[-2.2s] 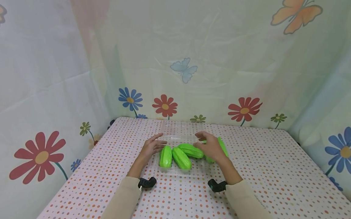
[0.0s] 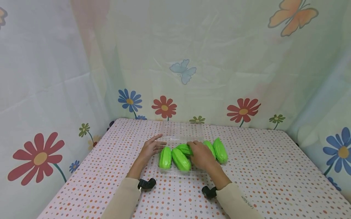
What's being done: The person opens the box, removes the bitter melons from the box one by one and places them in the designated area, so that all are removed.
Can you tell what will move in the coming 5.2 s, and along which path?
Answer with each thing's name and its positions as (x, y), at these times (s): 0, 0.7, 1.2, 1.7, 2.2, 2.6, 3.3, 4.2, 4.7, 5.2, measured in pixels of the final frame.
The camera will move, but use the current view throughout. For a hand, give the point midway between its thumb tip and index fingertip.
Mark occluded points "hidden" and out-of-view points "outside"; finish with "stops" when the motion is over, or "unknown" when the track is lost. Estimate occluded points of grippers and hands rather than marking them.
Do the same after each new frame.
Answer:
green bitter melon: (188, 150) (188, 147) (189, 143) (192, 139) (195, 136) (202, 134) (213, 133) (226, 136) (228, 139) (230, 144)
right hand: (196, 149) (197, 146) (197, 142) (201, 137) (204, 134) (211, 132) (222, 131) (236, 133) (240, 137) (242, 141)

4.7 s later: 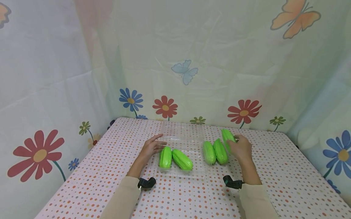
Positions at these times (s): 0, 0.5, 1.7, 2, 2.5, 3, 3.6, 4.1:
green bitter melon: (229, 140) (230, 145) (230, 151) stops
right hand: (240, 138) (243, 142) (243, 148) (242, 148) (243, 148) (243, 148) (243, 148) (242, 139)

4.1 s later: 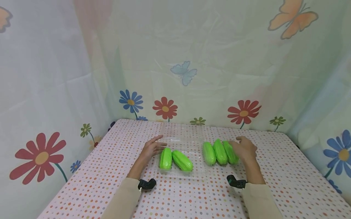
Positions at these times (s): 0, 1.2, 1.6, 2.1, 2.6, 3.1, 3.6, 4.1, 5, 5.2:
green bitter melon: (183, 161) (183, 161) (183, 161) (183, 161) (183, 161) (183, 162) (183, 161) (183, 156) (185, 145) (188, 142)
right hand: (242, 140) (208, 134) (196, 143) (188, 150) (184, 154) (184, 156) (186, 157) (186, 150) (192, 137) (196, 134)

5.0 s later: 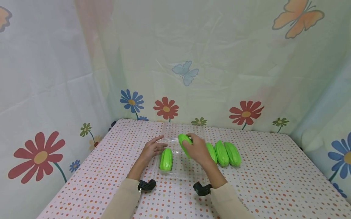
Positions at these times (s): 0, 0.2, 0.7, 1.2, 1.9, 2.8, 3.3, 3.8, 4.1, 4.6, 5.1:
green bitter melon: (186, 146) (189, 143) (196, 140) (206, 138) (222, 137) (237, 141) (242, 142) (243, 148) (243, 150) (243, 153) (243, 154)
right hand: (193, 138) (197, 135) (205, 131) (216, 130) (233, 128) (249, 131) (254, 133) (256, 139) (255, 141) (254, 144) (254, 145)

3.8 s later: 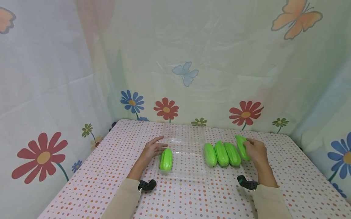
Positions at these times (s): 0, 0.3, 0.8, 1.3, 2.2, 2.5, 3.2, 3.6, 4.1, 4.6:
right hand: (256, 139) (255, 141) (254, 144) (254, 146) (257, 142) (256, 136) (237, 130) (217, 129) (199, 134) (187, 141)

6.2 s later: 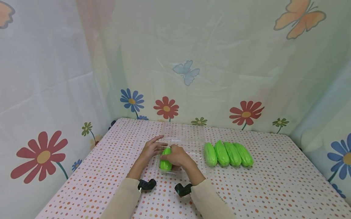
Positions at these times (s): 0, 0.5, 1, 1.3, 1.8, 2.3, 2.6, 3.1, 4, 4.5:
green bitter melon: (166, 159) (169, 158) (173, 157) (176, 156) (179, 150) (189, 140) (194, 138) (204, 134) (228, 134) (239, 135)
right hand: (173, 155) (176, 153) (180, 150) (183, 148) (188, 142) (199, 133) (203, 130) (214, 127) (244, 129) (256, 131)

